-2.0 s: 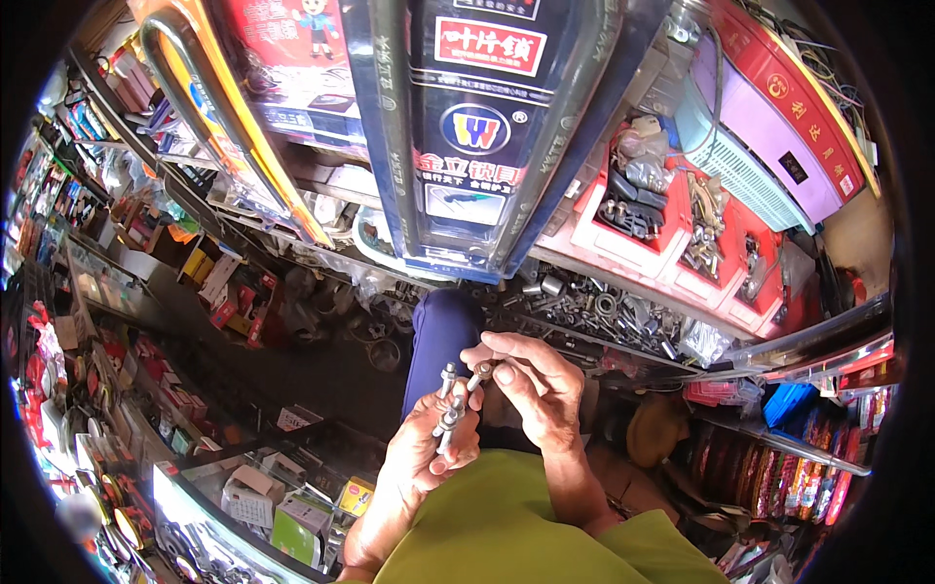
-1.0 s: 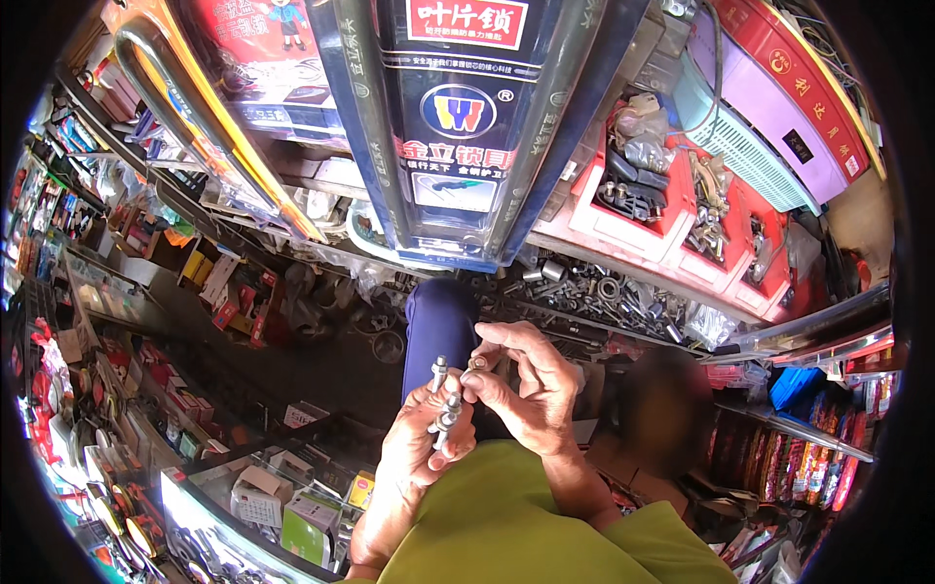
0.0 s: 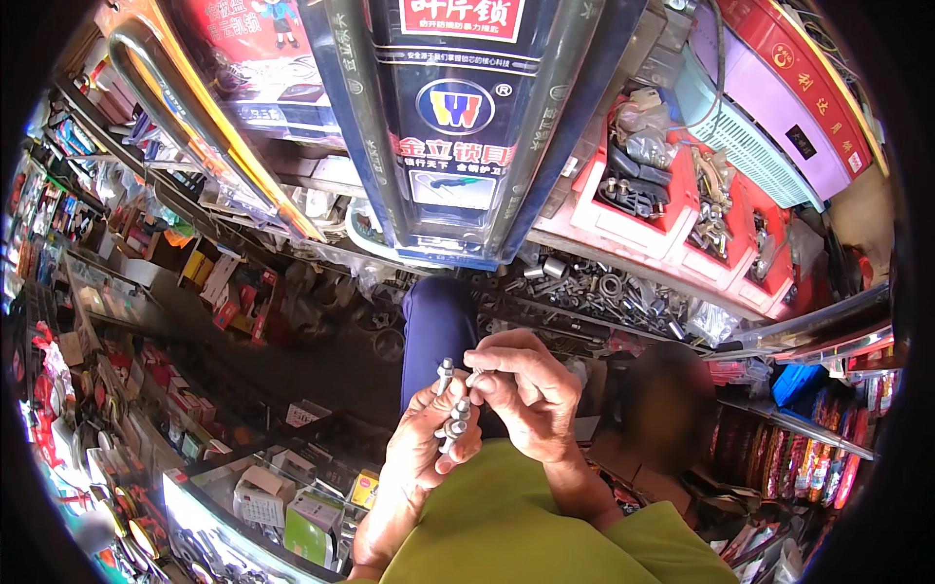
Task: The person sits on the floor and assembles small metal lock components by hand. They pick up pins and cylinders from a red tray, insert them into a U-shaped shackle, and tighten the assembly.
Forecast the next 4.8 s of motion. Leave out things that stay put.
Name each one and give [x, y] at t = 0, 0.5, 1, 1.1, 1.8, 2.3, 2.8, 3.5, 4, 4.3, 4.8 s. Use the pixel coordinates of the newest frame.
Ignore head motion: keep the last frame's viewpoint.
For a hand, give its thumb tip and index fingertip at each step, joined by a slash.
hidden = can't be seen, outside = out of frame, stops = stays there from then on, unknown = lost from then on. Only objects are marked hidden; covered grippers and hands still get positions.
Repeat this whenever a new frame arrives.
silver U-bolt: [463, 400] [430, 398] [448, 394] [457, 401] [462, 395] [464, 391] [467, 385] [465, 377] [452, 385] stops
silver U-bolt: [450, 412] [421, 409] [438, 410] [446, 414] [447, 414] [451, 411] [452, 412] [448, 416] [450, 410] [449, 419] [459, 424]
small metal nut: [479, 372] [483, 372] [486, 371] [487, 371] [482, 362] [482, 360] [489, 356] hidden hidden hidden hidden
small metal nut: hidden hidden hidden hidden hidden hidden hidden hidden [503, 415] [501, 426] [494, 381]
small metal nut: [463, 406] hidden hidden hidden [459, 402] [464, 398] [470, 390] [474, 375] [483, 365] [486, 386] [489, 421]
left hand: [446, 382]/[469, 401] [422, 386]/[446, 397] [438, 390]/[459, 406] [443, 388]/[466, 400] [439, 382]/[465, 395] [441, 383]/[470, 393] [440, 382]/[465, 392] [444, 384]/[460, 382] [471, 402]/[462, 392] [466, 400]/[460, 395] [413, 367]/[446, 383]
right hand: [481, 382]/[474, 353] [460, 382]/[456, 354] [479, 380]/[477, 346] [484, 384]/[480, 343] [486, 378]/[485, 343] [489, 374]/[479, 345] [493, 369]/[485, 335] [626, 316]/[617, 292] [704, 253]/[713, 234] [486, 389]/[482, 377] [496, 384]/[479, 382]

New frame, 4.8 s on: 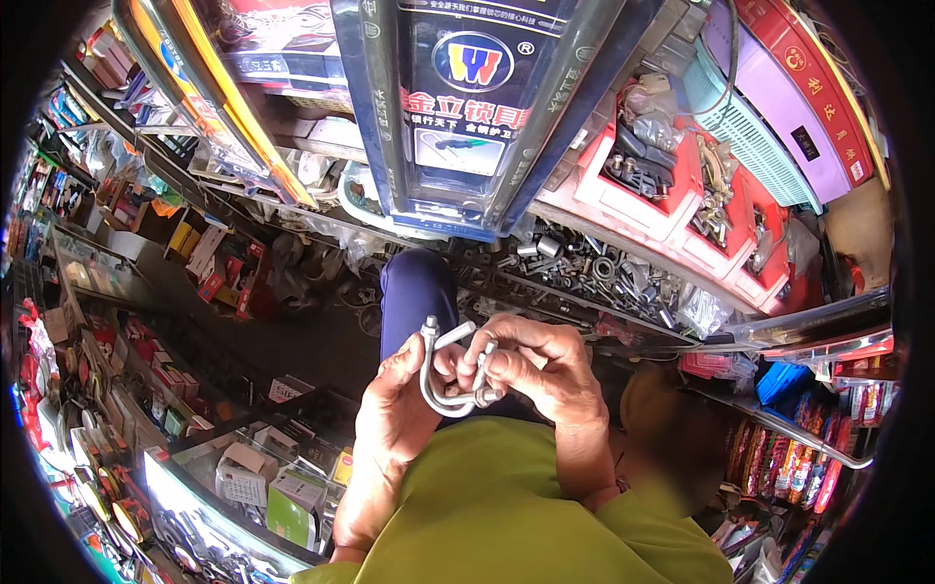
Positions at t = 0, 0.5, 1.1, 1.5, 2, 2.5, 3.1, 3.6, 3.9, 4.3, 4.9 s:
silver U-bolt: [443, 358] [426, 360] [432, 365] [435, 362] [424, 360] [424, 355] [431, 357] stops
silver U-bolt: [450, 400] [498, 395] [425, 373] [421, 380] [410, 380] stops
small metal nut: [488, 355] [526, 359] [458, 361] [463, 371] [456, 366] [453, 364] [456, 367] [461, 365] [467, 361] stops
left hand: [403, 338]/[437, 356] [417, 335]/[434, 333] [391, 332]/[430, 359] [380, 338]/[419, 368] [370, 338]/[407, 366] [368, 338]/[405, 366] [380, 338]/[414, 367] stops
right hand: [491, 358]/[472, 356] [534, 357]/[504, 355] [463, 368]/[447, 352] [448, 394]/[448, 328] [446, 391]/[436, 341] [448, 384]/[442, 345] [448, 383]/[442, 351] [458, 380]/[447, 352] [466, 374]/[452, 354] [460, 374]/[453, 350] [469, 363]/[460, 350]

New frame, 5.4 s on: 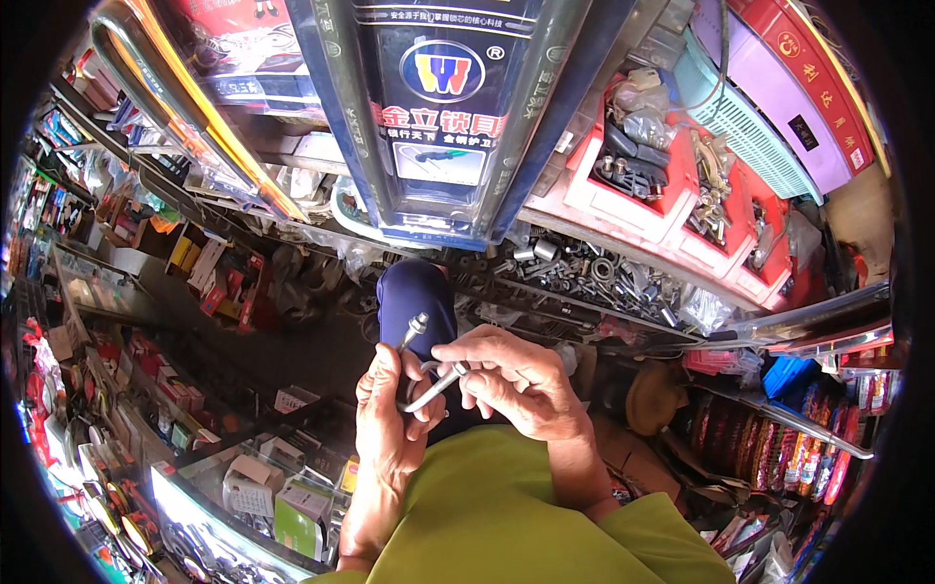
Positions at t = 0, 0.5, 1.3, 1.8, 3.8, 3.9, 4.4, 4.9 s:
silver U-bolt: [431, 366] [431, 368] [433, 367] [432, 367] [449, 367] [450, 369] [445, 381] [450, 401]
silver U-bolt: [411, 388] [411, 391] [413, 389] [412, 388] [413, 393] [414, 391] [442, 395] [445, 363]
left hand: [374, 349]/[412, 376] [376, 350]/[415, 376] [381, 348]/[418, 375] [378, 348]/[416, 373] [413, 378]/[415, 369] [404, 373]/[413, 365] [392, 357]/[454, 356] [385, 350]/[450, 343]
right hand: [466, 381]/[446, 346] [475, 377]/[466, 317] [475, 372]/[458, 333] [473, 366]/[458, 327] [561, 317]/[552, 292] [588, 299]/[584, 274] [663, 232]/[682, 203] [471, 379]/[468, 358]

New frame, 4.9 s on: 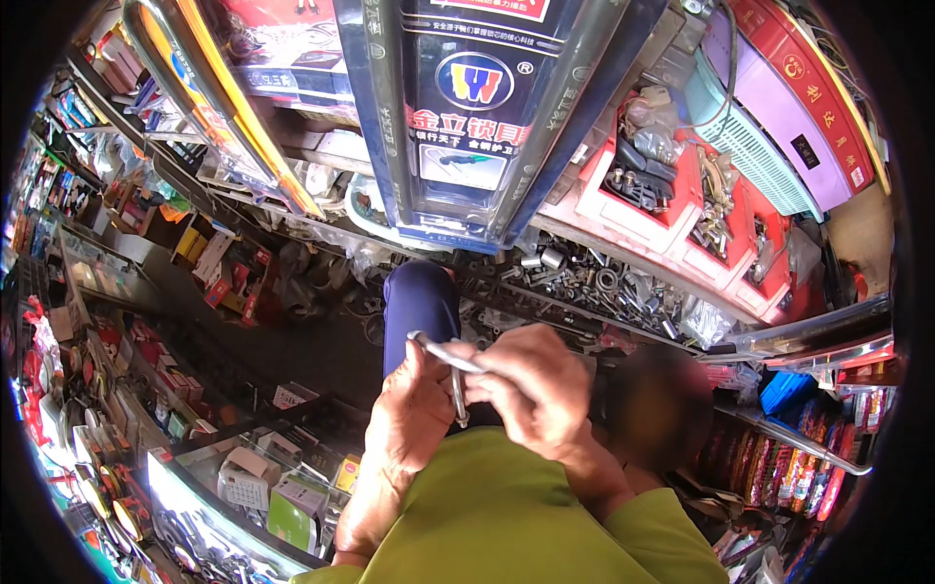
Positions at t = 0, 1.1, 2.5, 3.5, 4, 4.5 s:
silver U-bolt: [459, 397] [434, 371] [433, 377] [441, 377] [438, 374] [437, 382]
silver U-bolt: [456, 359] [492, 349] [484, 350] stops
left hand: [398, 344]/[461, 341] [432, 362]/[445, 365] [412, 348]/[440, 358] [415, 339]/[444, 359] stops
right hand: [481, 375]/[480, 354] [515, 336]/[510, 330] [504, 342]/[501, 330] stops

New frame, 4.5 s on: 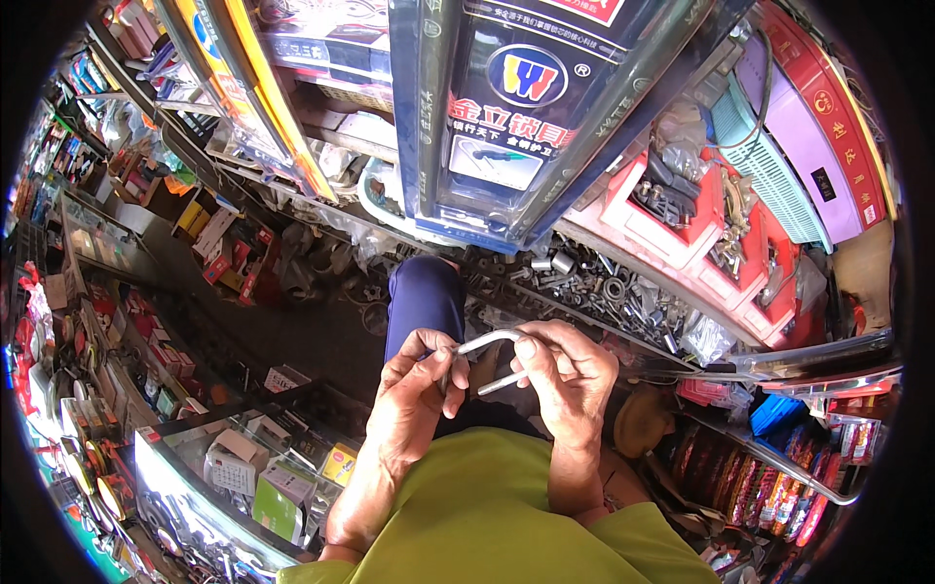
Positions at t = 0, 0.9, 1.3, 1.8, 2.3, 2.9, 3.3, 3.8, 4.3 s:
silver U-bolt: [444, 381] [448, 377] [452, 377] [454, 380] [453, 382] [457, 377] [456, 350] [456, 345] [465, 352]
silver U-bolt: [497, 346] [498, 349] [498, 349] [506, 347] [505, 346] [500, 395] [485, 390] stops
small metal nut: hidden hidden hidden hidden hidden [457, 391] [472, 322] [473, 321] [489, 328]
left hand: [421, 334]/[454, 351] [420, 335]/[453, 353] [427, 338]/[454, 356] [436, 340]/[460, 356] [434, 331]/[461, 358] [477, 377]/[468, 330] [466, 363]/[468, 367] [456, 360]/[465, 385] [469, 367]/[473, 386]

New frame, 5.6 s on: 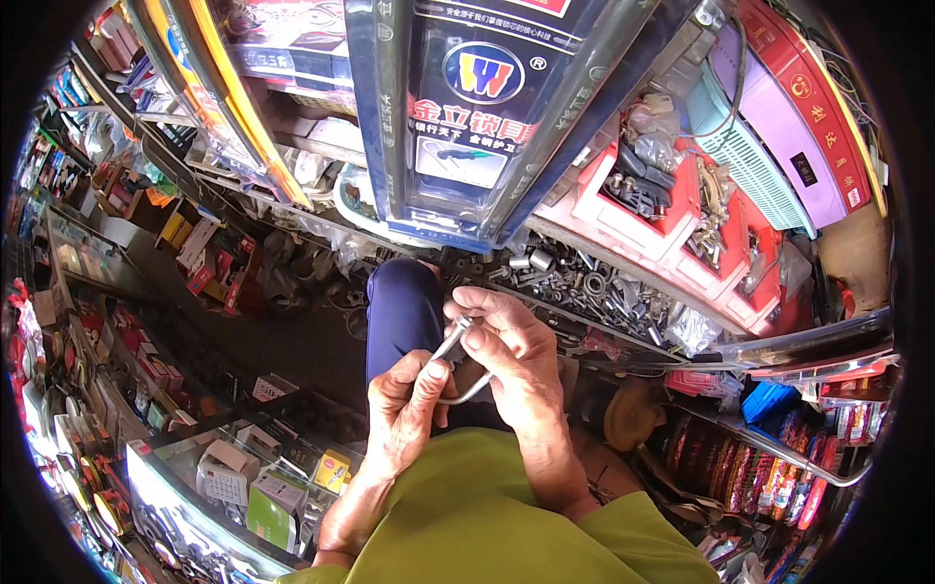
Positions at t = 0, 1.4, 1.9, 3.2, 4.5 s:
silver U-bolt: [444, 347] [391, 350] [389, 346] [457, 375] [475, 385]
silver U-bolt: [462, 394] [440, 375] [438, 371] [457, 414] [443, 359]
left hand: [441, 365]/[452, 389] [378, 345]/[391, 368] [372, 335]/[383, 370] [446, 361]/[456, 381] [430, 348]/[447, 366]
right hand: [470, 332]/[464, 290] [738, 254]/[746, 242] [702, 260]/[712, 242] [471, 375]/[471, 384] [476, 337]/[473, 308]

